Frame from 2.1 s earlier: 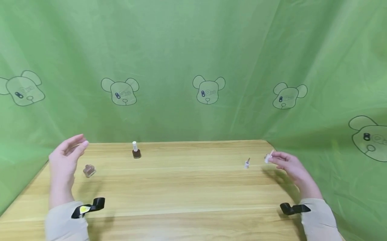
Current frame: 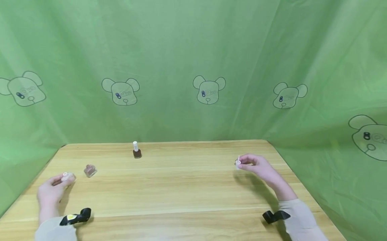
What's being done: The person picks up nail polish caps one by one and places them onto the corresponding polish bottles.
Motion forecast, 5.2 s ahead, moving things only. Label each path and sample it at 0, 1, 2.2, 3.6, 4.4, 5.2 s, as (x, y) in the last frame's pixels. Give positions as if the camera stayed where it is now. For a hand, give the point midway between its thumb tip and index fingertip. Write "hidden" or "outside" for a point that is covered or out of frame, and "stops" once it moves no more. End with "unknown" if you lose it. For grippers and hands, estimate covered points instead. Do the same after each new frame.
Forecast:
pale cream nail polish bottle: (68, 178) (64, 164) (132, 146) (175, 162) (188, 171) (190, 174)
white cap with pale brush: (238, 163) (236, 165) (229, 167) (214, 162) (213, 161) (208, 166)
left hand: (80, 175) (77, 159) (144, 144) (188, 161) (201, 171) (204, 173)
right hand: (246, 163) (244, 165) (237, 167) (220, 161) (218, 161) (213, 167)

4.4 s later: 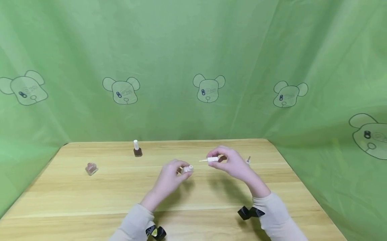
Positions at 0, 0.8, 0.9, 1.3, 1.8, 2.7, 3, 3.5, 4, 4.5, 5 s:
white cap with pale brush: (212, 159) (207, 165) (207, 165) (205, 167) (202, 170) (197, 167) stops
right hand: (217, 160) (213, 165) (213, 166) (211, 168) (208, 171) (208, 162) (208, 161) (206, 164) (207, 164) (206, 161) (206, 164)

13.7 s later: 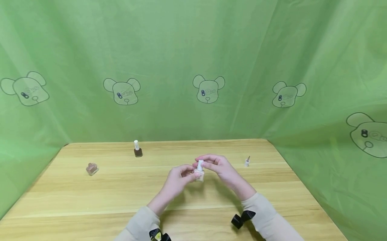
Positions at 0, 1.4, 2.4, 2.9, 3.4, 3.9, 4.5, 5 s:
pale cream nail polish bottle: (199, 175) (192, 166) (187, 150) (185, 149) stops
white cap with pale brush: (200, 165) (195, 158) (188, 143) (185, 143) stops
left hand: (208, 171) (203, 163) (196, 147) (194, 147) (193, 149) (192, 148) (193, 149) (189, 148)
right hand: (208, 161) (219, 151) (265, 147) (265, 150) (262, 156) (257, 161) stops

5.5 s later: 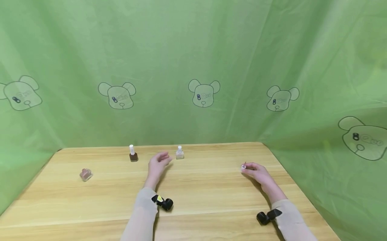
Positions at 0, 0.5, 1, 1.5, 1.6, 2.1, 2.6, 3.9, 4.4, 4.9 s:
white cap with pink brush: (244, 167) (245, 167) (241, 166) (234, 167) (232, 167) (224, 171) (221, 172) (220, 173) (214, 172) (204, 169)
dusty pink nail polish bottle: (86, 175) (86, 175) (86, 175) (86, 175) (86, 175) (86, 175) (86, 175) (86, 174) (92, 172) (109, 168)
left hand: (179, 155) (168, 153) (154, 147) (136, 144) (133, 143) (113, 148) (97, 159) (99, 172) (105, 170) (122, 166)
right hand: (251, 166) (253, 164) (249, 164) (242, 165) (240, 166) (233, 169) (229, 171) (227, 172) (221, 170) (212, 168)

